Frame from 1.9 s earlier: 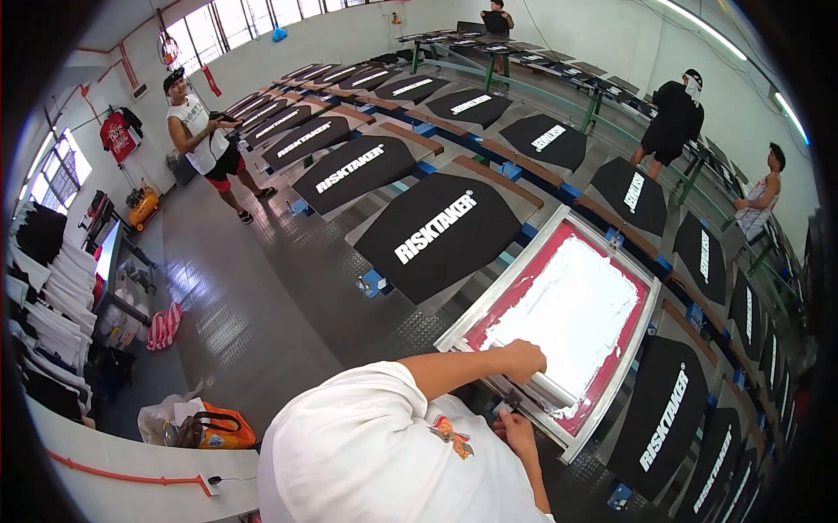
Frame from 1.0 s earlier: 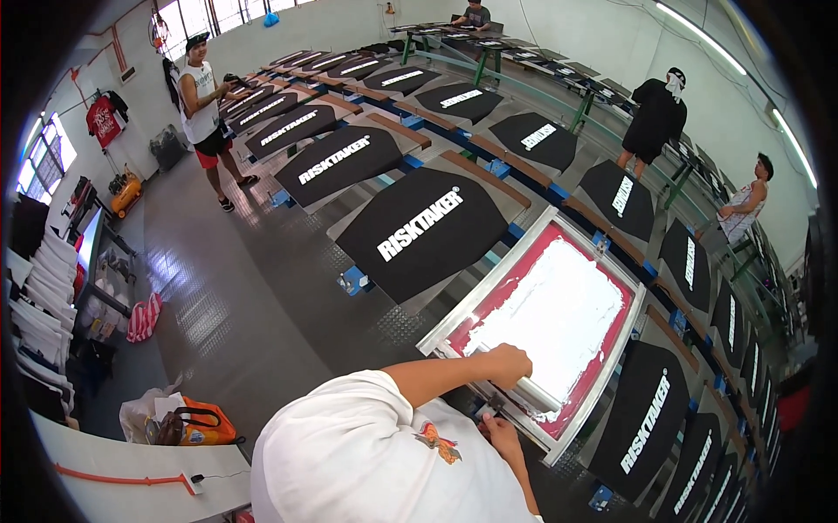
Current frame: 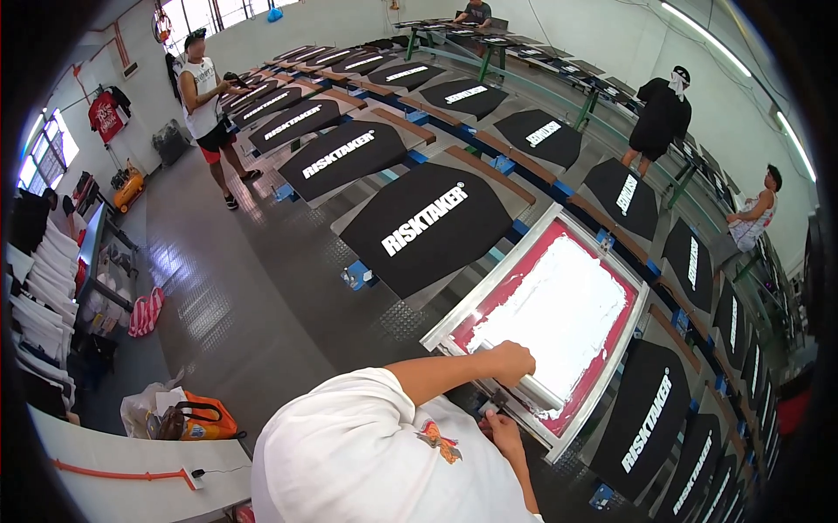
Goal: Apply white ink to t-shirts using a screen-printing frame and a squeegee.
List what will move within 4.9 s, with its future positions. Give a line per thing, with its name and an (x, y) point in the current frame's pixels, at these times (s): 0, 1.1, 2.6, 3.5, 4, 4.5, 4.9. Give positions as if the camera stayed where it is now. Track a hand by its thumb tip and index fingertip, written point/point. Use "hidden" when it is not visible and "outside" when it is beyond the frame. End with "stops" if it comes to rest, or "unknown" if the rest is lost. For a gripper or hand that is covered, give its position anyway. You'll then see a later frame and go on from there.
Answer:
left hand: (510, 375)/(524, 374) (511, 376)/(526, 374) (486, 366)/(493, 352) stops

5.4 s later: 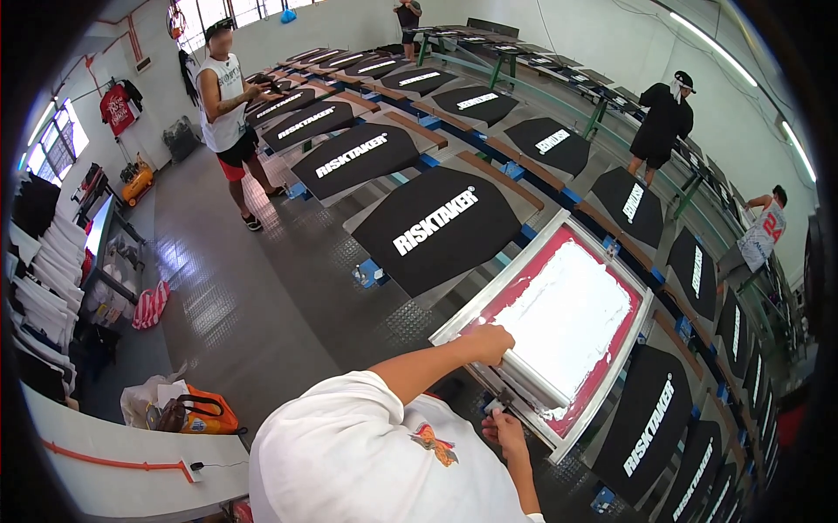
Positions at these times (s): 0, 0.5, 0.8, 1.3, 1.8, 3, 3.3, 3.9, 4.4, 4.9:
right hand: (496, 408)/(488, 419) (487, 408)/(480, 421) (487, 407)/(478, 420) (540, 400)/(548, 388) (545, 397)/(548, 387) (536, 402)/(546, 391) (539, 400)/(547, 390) (539, 401)/(552, 388) stops

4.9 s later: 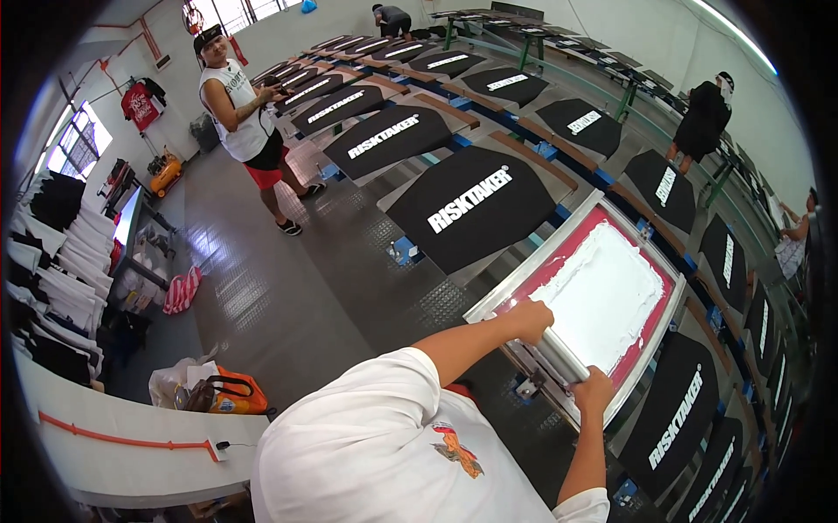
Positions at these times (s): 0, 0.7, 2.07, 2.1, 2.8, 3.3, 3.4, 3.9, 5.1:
left hand: (531, 333)/(541, 328) (532, 332)/(541, 329) (546, 344)/(548, 341) (546, 343)/(548, 340) (540, 333)/(542, 330) (534, 338)/(538, 333) (535, 337)/(538, 333) (534, 334)/(537, 331) (517, 335)/(521, 328)

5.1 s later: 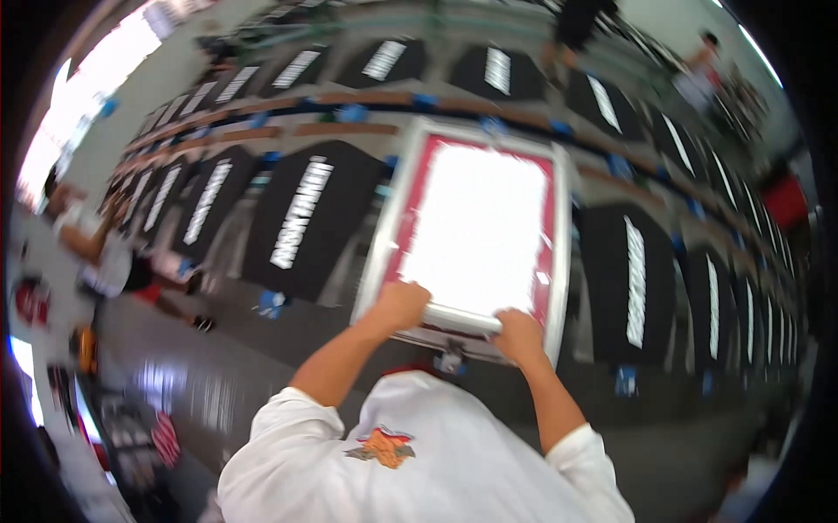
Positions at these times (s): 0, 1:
metal-handled squeegee: (460, 319) (472, 272)
left hand: (416, 315)/(416, 305) (422, 258)/(439, 250)
right hand: (493, 337)/(497, 319) (527, 288)/(516, 269)

